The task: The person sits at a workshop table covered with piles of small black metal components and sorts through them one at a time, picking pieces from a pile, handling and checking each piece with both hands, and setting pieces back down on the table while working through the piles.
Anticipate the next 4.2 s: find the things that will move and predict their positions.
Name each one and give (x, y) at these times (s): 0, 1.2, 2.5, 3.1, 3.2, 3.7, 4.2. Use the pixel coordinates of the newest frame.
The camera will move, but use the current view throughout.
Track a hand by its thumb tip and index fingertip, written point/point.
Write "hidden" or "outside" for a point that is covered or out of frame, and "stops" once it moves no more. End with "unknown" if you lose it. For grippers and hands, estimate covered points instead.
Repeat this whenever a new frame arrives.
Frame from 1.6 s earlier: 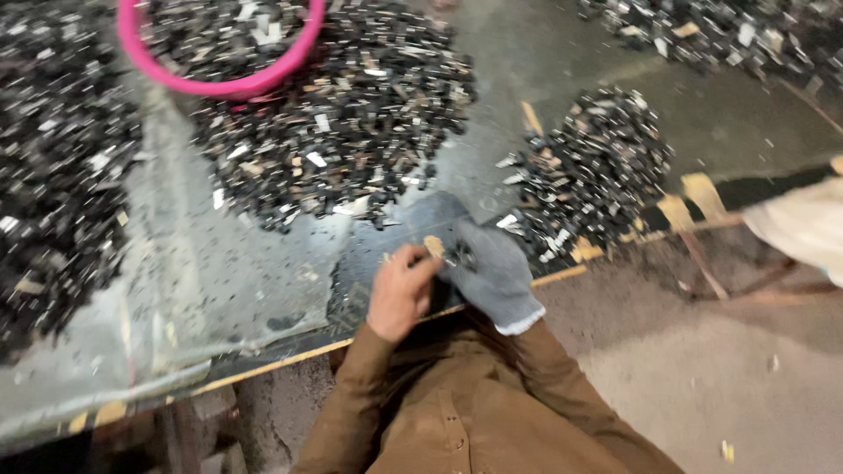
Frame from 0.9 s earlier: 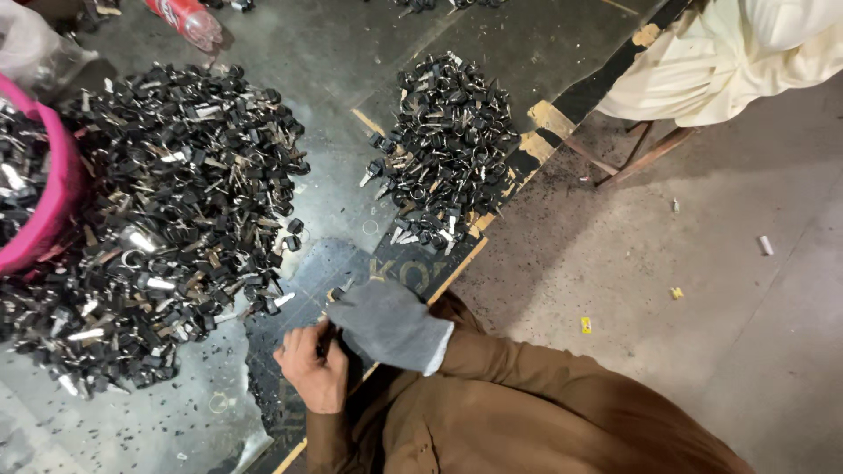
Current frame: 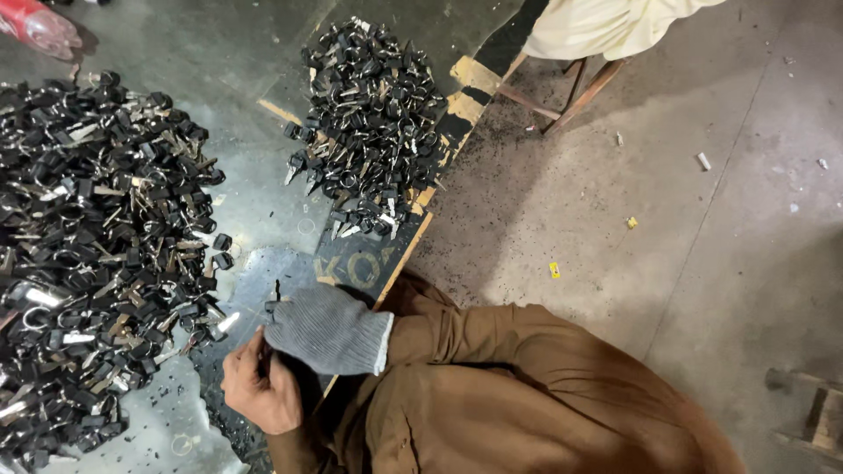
small metal hand tool: hidden hidden (310, 320) (335, 320) (323, 300) (313, 329) hidden
black-headed keys on a ring: (270, 323) (273, 339) (290, 366) (336, 363) (323, 340) (285, 325) (290, 352)
left hand: (268, 352)/(260, 328) (294, 352)/(251, 347) (290, 388)/(252, 377) (352, 373)/(335, 365) (331, 369)/(319, 347) (294, 348)/(284, 340) (299, 355)/(293, 345)
right hand: (280, 352)/(256, 336) (290, 355)/(281, 345) (306, 323)/(277, 299) (330, 356)/(295, 314) (319, 339)/(285, 294) (309, 342)/(294, 325) (301, 345)/(288, 334)

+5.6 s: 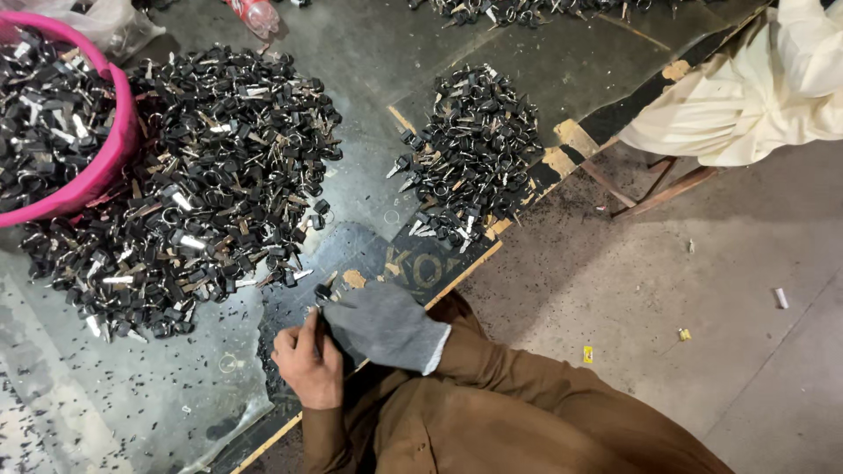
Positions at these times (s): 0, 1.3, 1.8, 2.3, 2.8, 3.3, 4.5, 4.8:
small metal hand tool: hidden (403, 275) (399, 281) (367, 316) (370, 317) (366, 276) (364, 296) (363, 301)
black-headed keys on a ring: (321, 302) hidden (387, 186) hidden hidden hidden hidden hidden
black-headed keys on a ring: hidden hidden hidden (330, 339) (307, 371) (351, 284) (344, 313) (345, 294)
left hand: (322, 332)/(310, 309) (285, 282)/(280, 240) (387, 183)/(400, 166) (351, 329)/(336, 321) (301, 375)/(289, 351) (341, 312)/(349, 290) (347, 317)/(343, 309) (343, 312)/(338, 304)
right hand: (344, 335)/(335, 316) (397, 302)/(388, 248) (390, 309)/(383, 266) (354, 332)/(345, 296) (356, 343)/(349, 314) (368, 288)/(367, 247) (359, 314)/(343, 298) (359, 309)/(350, 290)

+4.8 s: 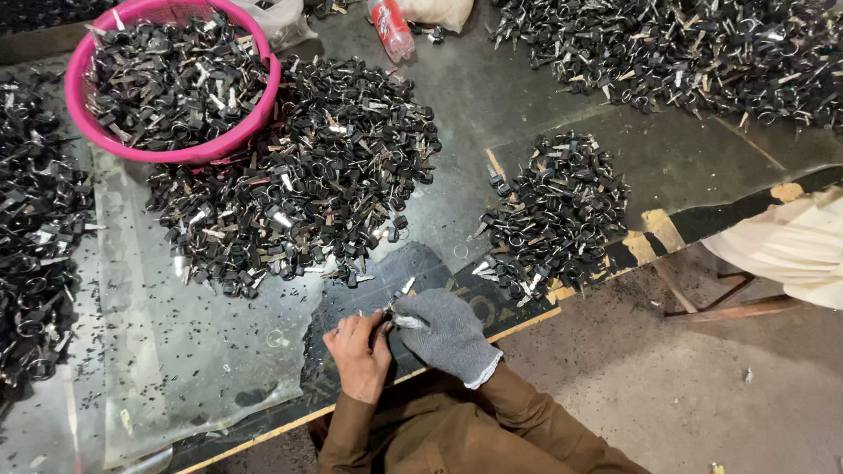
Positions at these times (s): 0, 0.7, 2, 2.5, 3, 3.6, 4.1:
small metal hand tool: (410, 321) hidden hidden hidden hidden (404, 359) (429, 309)
black-headed keys on a ring: (393, 308) (387, 306) (374, 309) (377, 318) (368, 324) (366, 373) (389, 328)
left hand: (384, 325)/(382, 315) (369, 334)/(378, 312) (376, 342)/(343, 311) (368, 339)/(357, 319) (371, 353)/(353, 329) (383, 369)/(358, 339) (384, 357)/(393, 330)
right hand: (403, 327)/(401, 307) (396, 348)/(391, 336) (386, 336)/(380, 315) (390, 352)/(383, 332) (387, 362)/(378, 344) (396, 375)/(382, 331) (410, 326)/(420, 280)

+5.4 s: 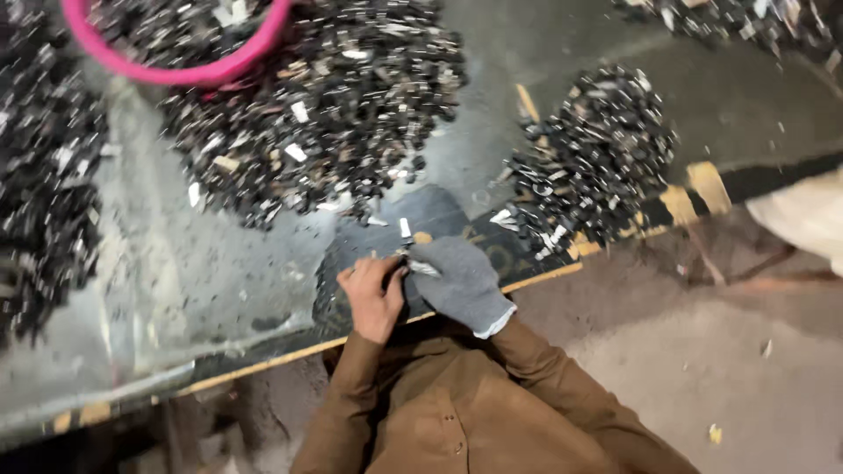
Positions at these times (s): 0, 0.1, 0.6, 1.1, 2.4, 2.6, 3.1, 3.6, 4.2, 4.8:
small metal hand tool: (423, 267) (427, 269) hidden hidden (451, 273) (466, 266) (441, 268) (415, 275) (491, 267) (498, 261)
black-headed keys on a ring: (403, 254) (408, 253) (409, 246) (402, 250) (424, 276) (440, 303) (422, 247) (400, 268) (506, 158) hidden
left hand: (403, 271)/(399, 264) (406, 268)/(400, 264) (398, 271)/(405, 247) (403, 273)/(387, 240) (429, 286)/(416, 254) (449, 308)/(438, 293) (423, 258)/(416, 246) (402, 290)/(403, 278) (496, 176)/(535, 150) (423, 253)/(424, 244)
right hand: (423, 273)/(417, 253) (422, 275)/(420, 253) (417, 279)/(405, 257) (417, 285)/(403, 261) (433, 290)/(433, 241) (440, 287)/(437, 244) (437, 276)/(434, 244) (416, 284)/(407, 262) (467, 287)/(489, 233) (470, 278)/(482, 235)

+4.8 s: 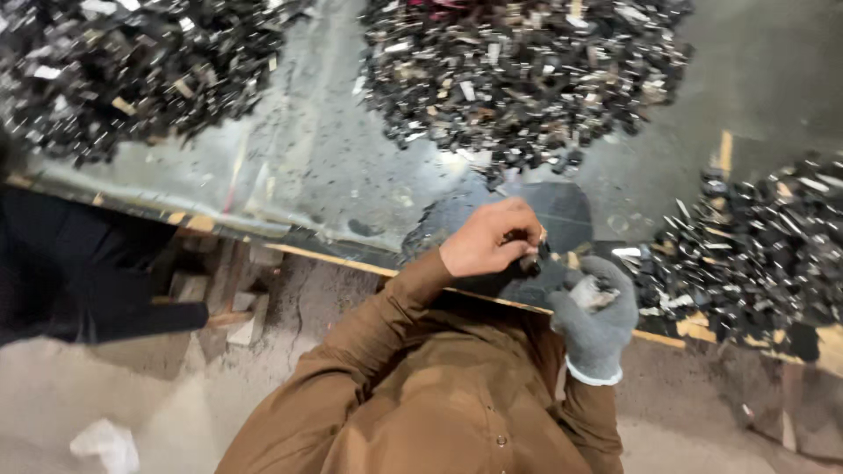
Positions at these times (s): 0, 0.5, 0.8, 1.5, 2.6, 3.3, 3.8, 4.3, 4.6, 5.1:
small metal hand tool: (593, 292) (598, 284) (600, 284) (595, 283) (613, 251) (533, 267) (536, 263) hidden hidden hidden
black-headed keys on a ring: hidden hidden hidden hidden (576, 235) (530, 242) (523, 235) (515, 225) (513, 234) (510, 232)
left hand: (525, 244)/(533, 237) (529, 294)/(546, 269) (530, 259)/(542, 235) (494, 206)/(504, 177) (568, 252)/(570, 245) (509, 262)/(521, 253) (508, 259)/(513, 249) (491, 242)/(495, 202) (492, 261)/(495, 221) (491, 261)/(488, 218)
right hand: (555, 292)/(591, 260) (561, 284)/(595, 254) (562, 284)/(596, 255) (557, 283)/(592, 255) (592, 248)/(608, 239) (528, 272)/(536, 248) (526, 266)/(538, 249) (522, 276)/(530, 256) (509, 263)/(516, 246) (505, 261)/(510, 241)

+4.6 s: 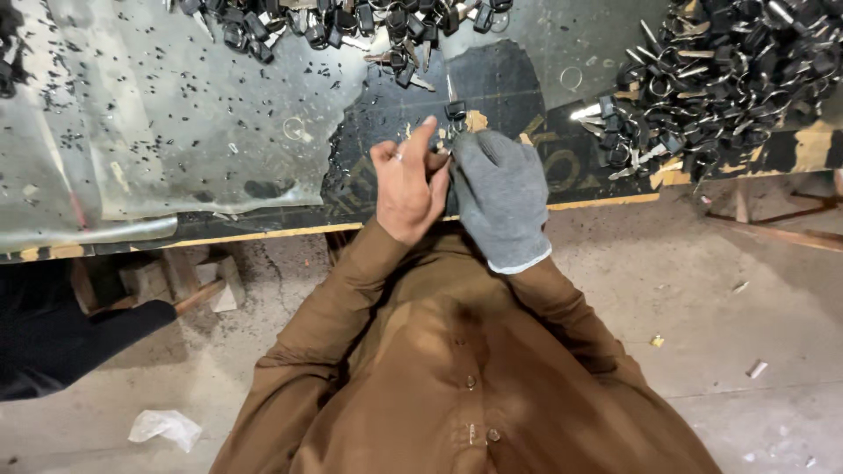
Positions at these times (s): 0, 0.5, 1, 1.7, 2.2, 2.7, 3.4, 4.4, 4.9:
small metal hand tool: hidden hidden hidden hidden (478, 188) (457, 170) (537, 158) (480, 137) (454, 165)
black-headed keys on a ring: (450, 129) (446, 128) (450, 127) (431, 153) (443, 227) (437, 132) (443, 226) hidden hidden
left hand: (437, 164)/(424, 120) (435, 165)/(415, 118) (440, 171)/(433, 136) (415, 187)/(413, 154) (436, 231)/(435, 216) (417, 153)/(417, 137) (434, 222)/(443, 207) (408, 69)/(389, 15) (405, 143)/(400, 132)
right hand: (455, 168)/(457, 146) (449, 169)/(448, 143) (459, 173)/(454, 146) (442, 187)/(437, 156) (455, 206)/(464, 156) (450, 174)/(458, 142) (528, 165)/(540, 109) (457, 174)/(483, 104) (441, 189)/(449, 124)

